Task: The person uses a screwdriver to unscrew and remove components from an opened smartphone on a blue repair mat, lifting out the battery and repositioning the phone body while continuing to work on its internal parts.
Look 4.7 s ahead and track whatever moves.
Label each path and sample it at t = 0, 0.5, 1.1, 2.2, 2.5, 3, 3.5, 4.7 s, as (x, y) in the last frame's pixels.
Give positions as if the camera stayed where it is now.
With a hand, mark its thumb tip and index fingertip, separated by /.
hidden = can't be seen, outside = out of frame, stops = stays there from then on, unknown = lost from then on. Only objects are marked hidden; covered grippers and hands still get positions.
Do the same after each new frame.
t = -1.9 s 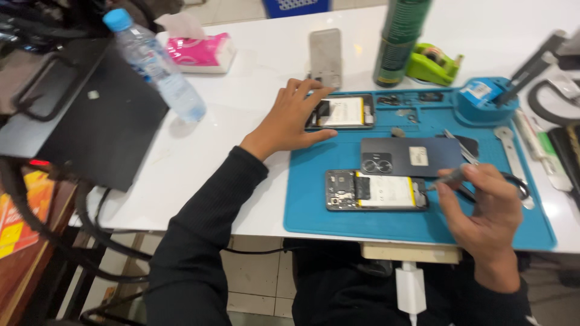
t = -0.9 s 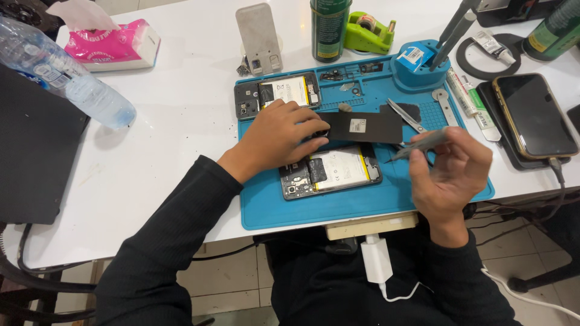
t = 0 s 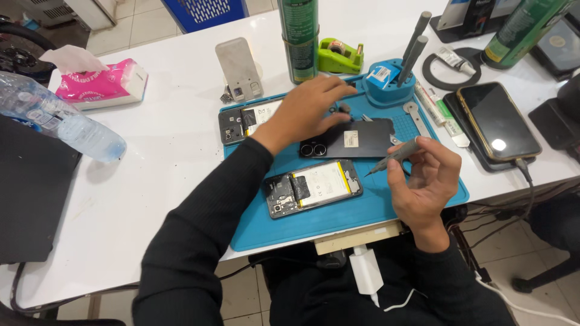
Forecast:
gray precision screwdriver: (395, 156) (396, 154) (420, 150) (390, 187) (388, 182) (387, 180) (389, 182) (352, 191)
opened gray-green phone with exposed battery: (254, 120) (265, 115) (311, 121) (320, 141) (318, 144) (320, 132) (300, 130) (250, 111)
left hand: (347, 118)/(352, 95) (269, 138)/(248, 104) (296, 143)/(310, 117) (292, 144)/(304, 136) (292, 145)/(304, 139) (306, 139)/(311, 119) (294, 122)/(300, 108) (237, 94)/(246, 75)
right hand: (389, 161)/(420, 140) (390, 158)/(421, 139) (399, 152)/(425, 135) (352, 179)/(364, 148) (348, 184)/(362, 143) (347, 179)/(360, 145) (351, 180)/(366, 145) (325, 205)/(332, 163)

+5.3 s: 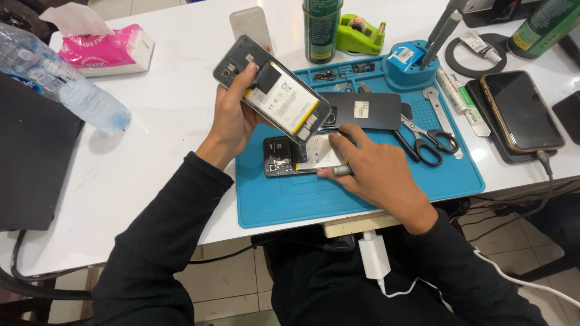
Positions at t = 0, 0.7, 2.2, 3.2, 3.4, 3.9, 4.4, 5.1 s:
gray precision screwdriver: (343, 170) (353, 177) (393, 189) (391, 164) (391, 160) (391, 132) (408, 124) (367, 155)
opened black phone with exposed battery: (314, 153) (318, 149) (318, 149) (323, 143) stops
opened gray-green phone with exposed battery: (272, 90) (298, 110) (329, 192) (279, 95) stops
dark phone back cover with white sticker: (356, 110) (356, 110) (356, 110) (356, 110) (356, 110) (362, 106) (377, 103) (378, 105)
left hand: (251, 68)/(266, 50) (256, 77)/(287, 71) (317, 222)/(283, 172) (264, 119)/(252, 77) (267, 124)/(253, 82) (279, 131)/(260, 71) (316, 170)/(306, 125) (316, 172)/(305, 128)
right hand: (318, 176)/(334, 139) (333, 187)/(347, 152) (370, 211)/(367, 158) (363, 165)/(372, 130) (368, 156)/(378, 128) (377, 141)/(392, 95) (385, 132)/(411, 96) (346, 167)/(357, 114)

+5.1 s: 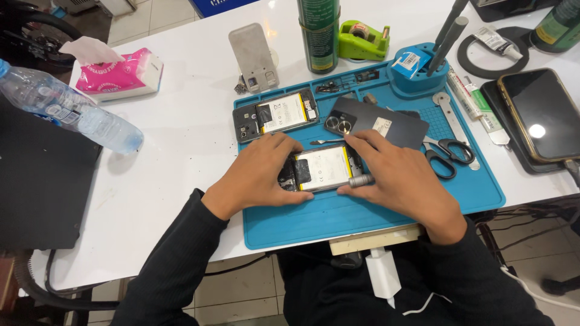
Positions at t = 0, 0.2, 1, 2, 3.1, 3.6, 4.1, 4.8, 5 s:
gray precision screwdriver: (362, 181) (361, 181) (359, 186) (361, 191) (387, 145) (371, 144) (369, 145) (380, 140) (384, 139)
opened black phone with exposed battery: (317, 168) (315, 170) (318, 170) (319, 173) (327, 185) (327, 190) (328, 193) (333, 184) (334, 183)
left hand: (309, 199)/(297, 153) (307, 201)/(296, 153) (305, 200)/(308, 147) (331, 204)/(314, 152) (340, 210)/(332, 157) (339, 215)/(330, 163) (340, 218)/(332, 167) (345, 211)/(336, 160) (345, 212)/(337, 160)
right hand: (340, 194)/(350, 137) (339, 196)/(346, 139) (342, 198)/(336, 140) (343, 198)/(341, 144) (377, 147)/(379, 140) (360, 147)/(382, 116) (366, 157)/(376, 120) (380, 143)/(393, 115) (380, 139)/(392, 112)

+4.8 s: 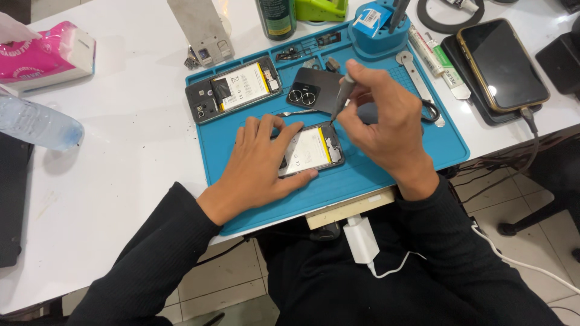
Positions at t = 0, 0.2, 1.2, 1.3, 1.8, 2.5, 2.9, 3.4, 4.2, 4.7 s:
gray precision screwdriver: (342, 97) (346, 95) (347, 99) (345, 99) (334, 104) (318, 102) (312, 105) (318, 103) (349, 94) (359, 95)
opened black phone with exposed battery: (299, 152) (300, 151) (298, 146) (296, 148) (289, 152) (287, 154) (281, 158) (285, 156) (290, 158) (293, 156)
left hand: (313, 178)/(299, 126) (314, 178)/(300, 125) (303, 176)/(302, 119) (302, 175)/(299, 122) (298, 184)/(292, 129) (297, 186)/(293, 132) (308, 154)/(291, 133) (301, 140)/(289, 136) (316, 133)/(315, 127) (309, 116)/(305, 113)
right hand: (342, 100)/(352, 66) (342, 97)/(351, 63) (342, 94)/(362, 76) (342, 95)/(360, 76) (331, 103)/(348, 83) (316, 101)/(323, 79) (309, 105)/(312, 85) (311, 106)/(323, 86) (345, 88)/(361, 72) (354, 89)/(369, 67)

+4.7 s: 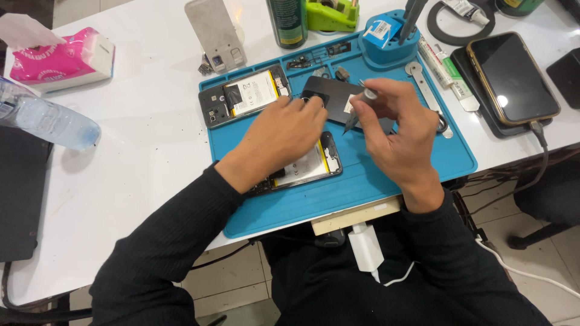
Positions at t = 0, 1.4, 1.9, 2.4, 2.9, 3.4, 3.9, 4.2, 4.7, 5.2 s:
gray precision screwdriver: (359, 109) (330, 126) (327, 134) (331, 130) (372, 121) (360, 134) (355, 136) (359, 135) (359, 138) (342, 133)
left hand: (311, 126)/(308, 123) (309, 141)/(289, 150) (306, 169)/(319, 144) (315, 169)/(293, 148) (328, 153)/(325, 149) (311, 131)/(302, 127) (301, 129)/(294, 126) (301, 129)/(294, 128) (299, 134)/(296, 130) (300, 127)/(296, 126)
right hand: (354, 103)/(369, 82) (326, 126)/(332, 107) (320, 135)/(326, 117) (323, 134)/(333, 115) (367, 117)/(381, 99) (356, 137)/(371, 103) (350, 140)/(364, 107) (354, 139)/(370, 107) (354, 142)/(367, 112) (341, 144)/(348, 116)

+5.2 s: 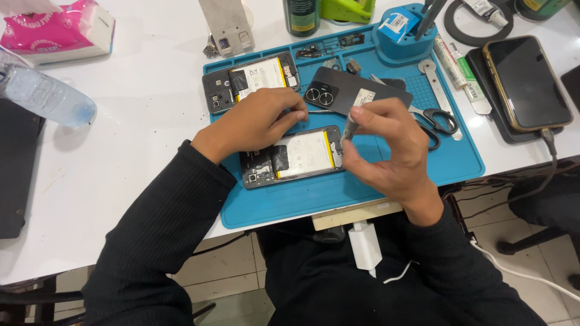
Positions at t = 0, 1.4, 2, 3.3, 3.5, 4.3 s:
gray precision screwdriver: (350, 127) (362, 130) (381, 111) (364, 145) (361, 155) (356, 156)
left hand: (304, 118)/(300, 117) (330, 160)/(328, 148) (338, 156)/(334, 149) (311, 149)/(309, 141) (309, 144)/(307, 136) (334, 154)/(326, 161)
right hand: (347, 139)/(357, 109) (366, 124)/(382, 117) (372, 127)/(395, 96) (358, 150)/(381, 121) (346, 160)/(370, 140) (359, 150)/(372, 140)

